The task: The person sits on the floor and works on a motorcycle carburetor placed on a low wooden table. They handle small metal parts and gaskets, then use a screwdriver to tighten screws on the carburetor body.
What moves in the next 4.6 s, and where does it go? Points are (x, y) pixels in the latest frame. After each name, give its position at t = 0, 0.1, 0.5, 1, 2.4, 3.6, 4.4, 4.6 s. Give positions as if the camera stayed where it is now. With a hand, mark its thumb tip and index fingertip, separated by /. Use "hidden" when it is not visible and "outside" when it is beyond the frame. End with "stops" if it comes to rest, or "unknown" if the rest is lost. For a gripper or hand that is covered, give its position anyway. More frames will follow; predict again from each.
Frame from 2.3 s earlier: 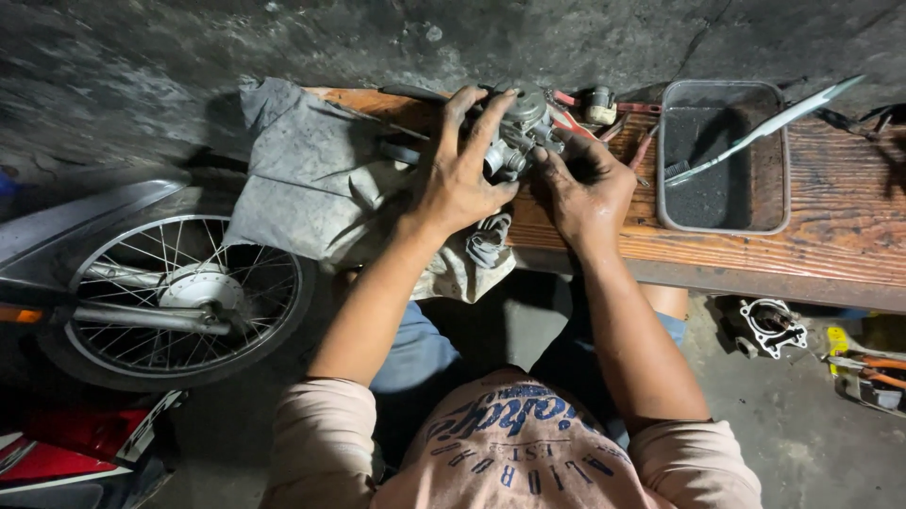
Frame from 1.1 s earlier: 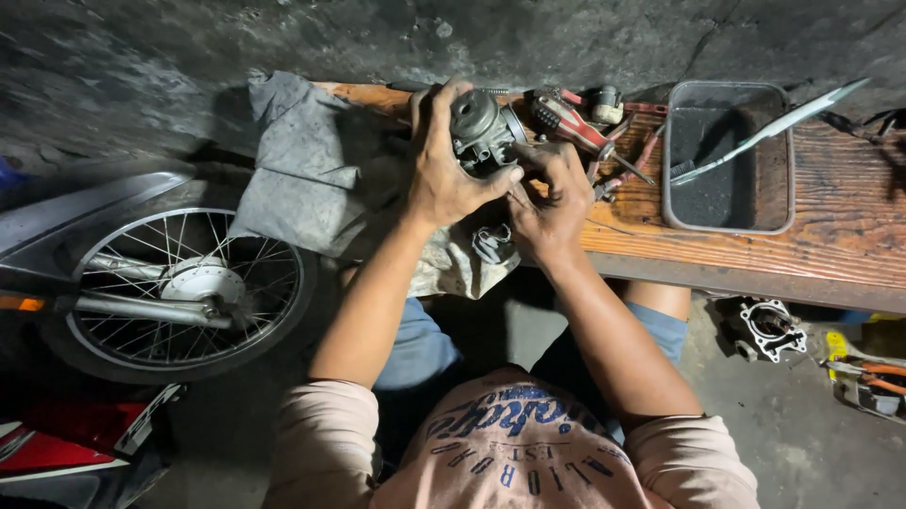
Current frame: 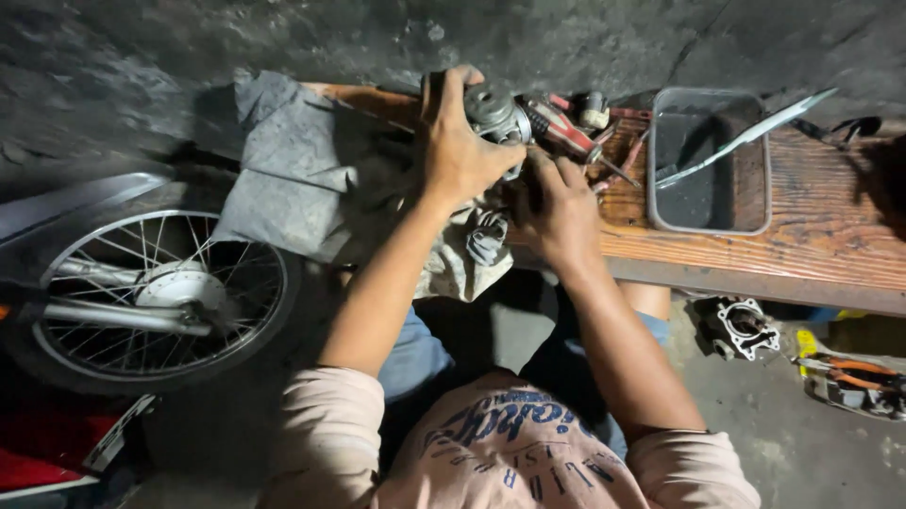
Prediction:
silver metal carburetor: (494, 122) (492, 113) (477, 113) (475, 112) (466, 117) (462, 116) (465, 109) (469, 108)
small metal bracket: hidden hidden hidden hidden (509, 99) (489, 97) stops
left hand: (514, 144)/(478, 83) (507, 123)/(475, 72) (489, 103)/(461, 68) (481, 98)/(458, 63) (452, 102)/(452, 63) (455, 103)/(449, 70) (473, 107)/(455, 72) (474, 111)/(453, 74)
right hand: (523, 188)/(530, 145) (525, 186)/(527, 154) (521, 168)/(529, 144) (507, 172)/(516, 146) (529, 117)/(523, 111) (491, 110)/(501, 121) (484, 124)/(496, 123) (486, 130)/(505, 91)

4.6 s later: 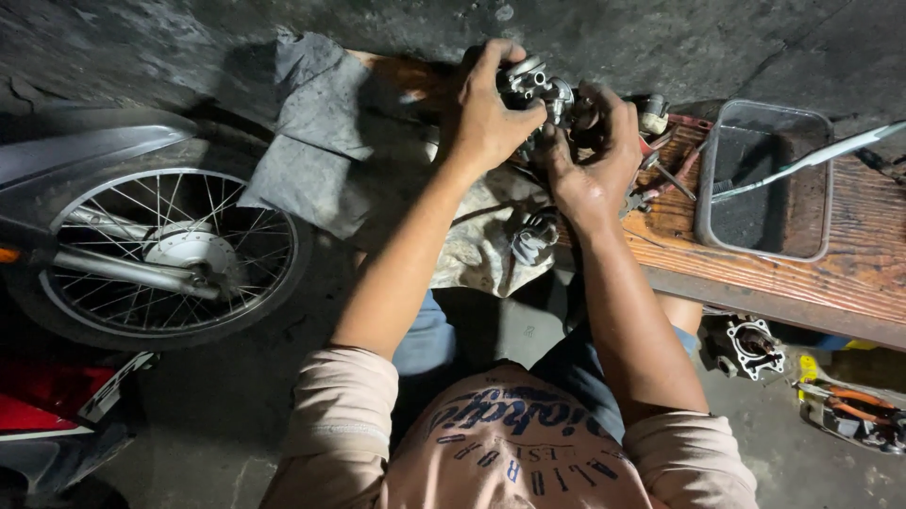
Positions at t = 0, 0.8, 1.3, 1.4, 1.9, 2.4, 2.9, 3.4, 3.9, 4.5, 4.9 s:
small metal bracket: (562, 96) (564, 97) (563, 95) (564, 92) (566, 102) (569, 103) (566, 113) (570, 124) (566, 118) stops
left hand: (537, 105)/(522, 64) (530, 80)/(523, 63) (553, 105)/(521, 59) (561, 106)/(526, 56) (558, 111)/(528, 45) (558, 109)/(553, 57) (561, 114)/(551, 54) (560, 123)/(554, 57) (556, 128)/(553, 59) (556, 125)/(554, 56) (561, 122)/(555, 56)
right hand: (557, 128)/(585, 88) (568, 128)/(576, 90) (571, 133)/(576, 95) (573, 133)/(575, 92) (680, 92)/(676, 65) (659, 217)/(658, 190) (635, 213)/(661, 166) (651, 176)/(659, 174) (580, 133)/(579, 124) (578, 121)/(579, 124) (573, 119)/(583, 114)

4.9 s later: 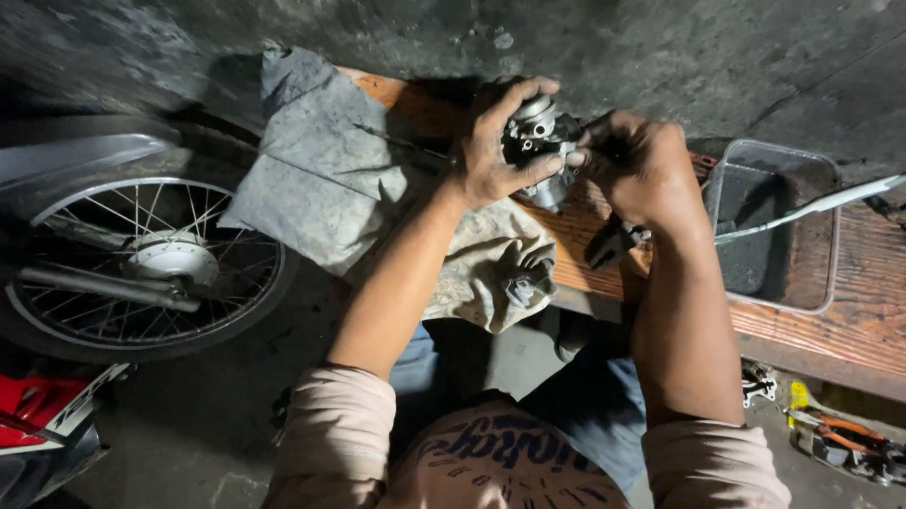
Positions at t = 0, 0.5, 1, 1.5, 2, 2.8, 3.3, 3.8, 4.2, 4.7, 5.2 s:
left hand: (559, 161)/(554, 91) (565, 168)/(554, 89) (565, 162)/(552, 83) (527, 128)/(551, 84) (523, 126)/(549, 81) (532, 116)/(546, 77) stops
right hand: (572, 154)/(582, 149) (570, 150)/(590, 146) (613, 181)/(578, 157) (608, 184)/(591, 171) (611, 187)/(587, 164) (538, 156)/(551, 149) (544, 156)/(554, 142) (552, 141)/(547, 138) (549, 150)/(552, 144) (556, 143)/(548, 127) (549, 148)/(550, 123)

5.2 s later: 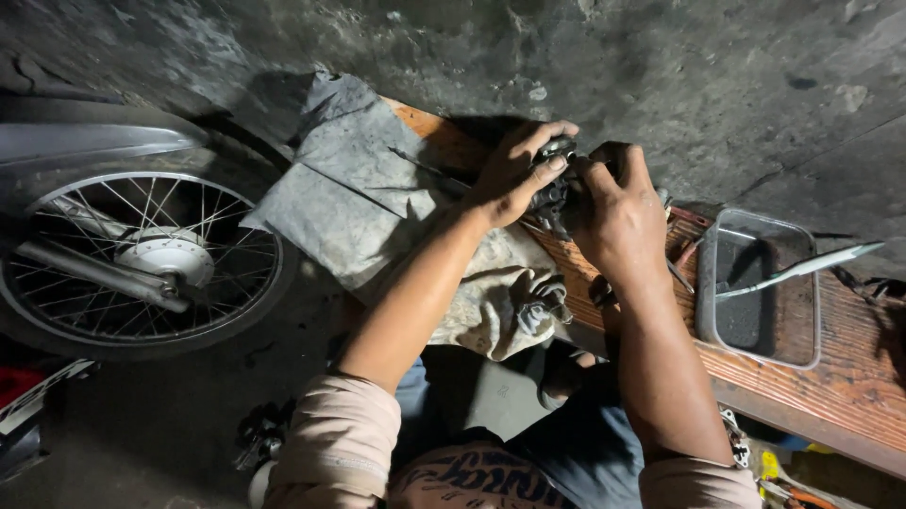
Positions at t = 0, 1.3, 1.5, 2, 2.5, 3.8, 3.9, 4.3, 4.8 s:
silver metal carburetor: (555, 184) (565, 187) (570, 188) (567, 183) (568, 186) (572, 183) stops
red and black handled screwdriver: hidden (633, 213) (629, 214) (703, 160) (758, 165) (725, 174) (711, 185) (712, 170) (715, 172)
left hand: (564, 161)/(576, 128) (568, 182)/(580, 135) (582, 201)/(586, 138) (586, 201)/(580, 140) (584, 201)/(557, 127) (583, 198)/(582, 137) (594, 201)/(583, 139) (594, 196)/(581, 133) (584, 203)/(586, 141)
right hand: (573, 191)/(578, 169) (682, 182)/(679, 158) (620, 218)/(637, 203) (696, 173)/(712, 154) (715, 184)/(885, 157) (671, 192)/(823, 158) (646, 185)/(799, 185) (711, 199)/(799, 153) (719, 208)/(807, 144)

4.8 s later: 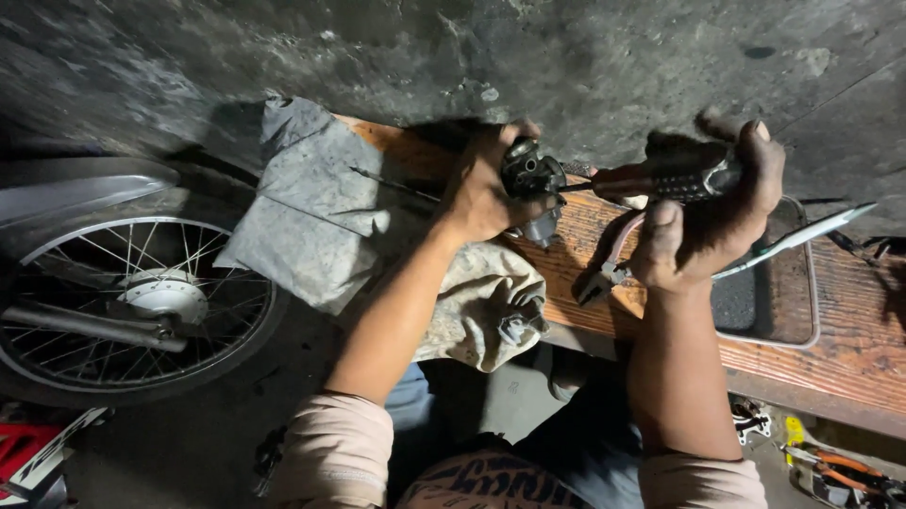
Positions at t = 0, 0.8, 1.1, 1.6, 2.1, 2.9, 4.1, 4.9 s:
right hand: (673, 210)/(755, 134) (655, 228)/(747, 132) (630, 205)/(741, 153) (672, 223)/(734, 145) (690, 219)/(749, 133) (681, 225)/(753, 132) (642, 200)/(756, 121) (639, 193)/(746, 138)

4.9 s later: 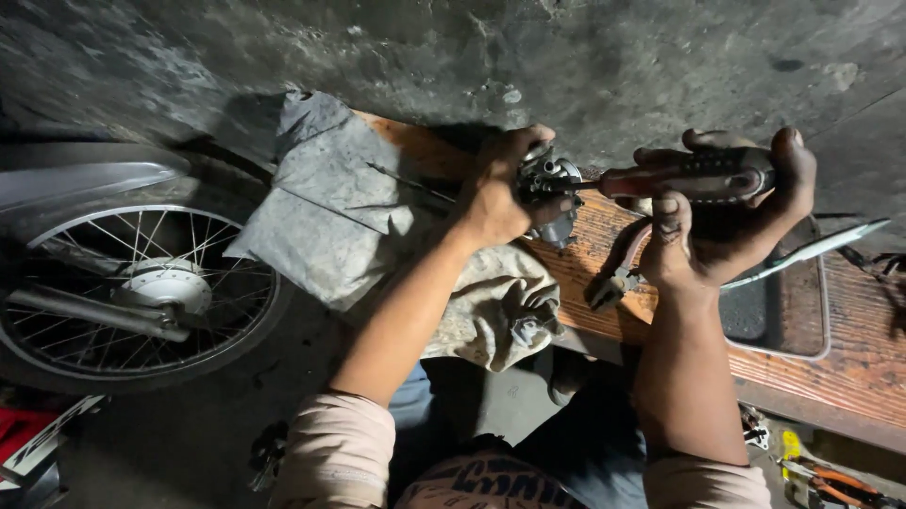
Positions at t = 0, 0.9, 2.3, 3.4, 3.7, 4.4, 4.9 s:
red and black handled screwdriver: (682, 178) (681, 172) (659, 179) (660, 175) (656, 174) (658, 169) (665, 178)
right hand: (674, 196)/(790, 144) (671, 189)/(787, 137) (644, 211)/(734, 130) (651, 193)/(750, 127) (667, 197)/(754, 130) (665, 187)/(755, 109) (639, 203)/(750, 125)

